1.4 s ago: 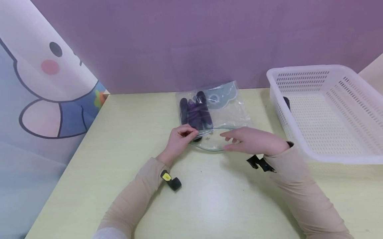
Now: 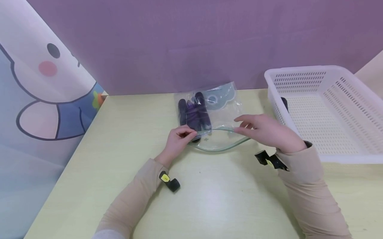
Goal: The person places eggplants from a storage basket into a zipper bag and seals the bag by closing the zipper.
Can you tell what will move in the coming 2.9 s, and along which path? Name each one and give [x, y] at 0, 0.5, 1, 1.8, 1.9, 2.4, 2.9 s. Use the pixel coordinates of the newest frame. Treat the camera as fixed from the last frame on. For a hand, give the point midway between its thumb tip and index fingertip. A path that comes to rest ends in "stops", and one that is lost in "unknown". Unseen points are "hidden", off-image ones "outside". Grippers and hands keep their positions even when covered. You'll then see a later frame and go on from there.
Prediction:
right hand: [233, 126] [237, 122] [248, 112] [272, 97] [274, 95] [284, 91] unknown

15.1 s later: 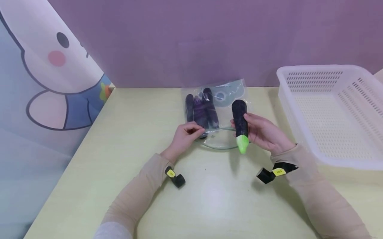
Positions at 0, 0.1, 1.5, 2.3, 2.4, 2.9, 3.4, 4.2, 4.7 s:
eggplant with bright green stem: [241, 125] [239, 127] [226, 154] [229, 140] [229, 138] [227, 132] [223, 123] [224, 116] [222, 113]
right hand: [238, 114] [236, 116] [220, 143] [228, 130] [227, 129] [226, 124] [221, 115] [221, 108] [223, 104]

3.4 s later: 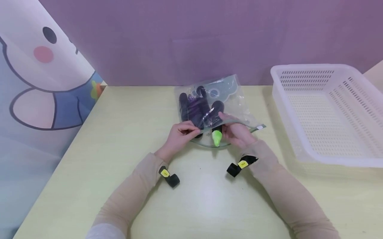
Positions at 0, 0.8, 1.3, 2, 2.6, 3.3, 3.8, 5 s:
eggplant with bright green stem: [217, 122] [218, 115] [216, 111] [216, 107] [216, 107] stops
right hand: [216, 113] [216, 107] [217, 103] [217, 100] [215, 103] [215, 103] [216, 104] [210, 119]

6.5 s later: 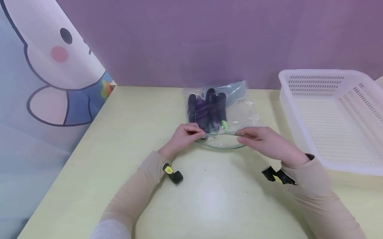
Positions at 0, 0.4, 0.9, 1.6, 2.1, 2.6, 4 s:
clear zipper bag: [224, 116] [219, 117] [217, 116] [217, 116] [217, 114] [217, 113] [218, 110]
left hand: [203, 134] [195, 131] [190, 126] [190, 125] [191, 125] [192, 134] [238, 121]
right hand: [236, 137] [236, 133] [241, 135] [252, 139] [256, 131] [260, 130] [260, 129]

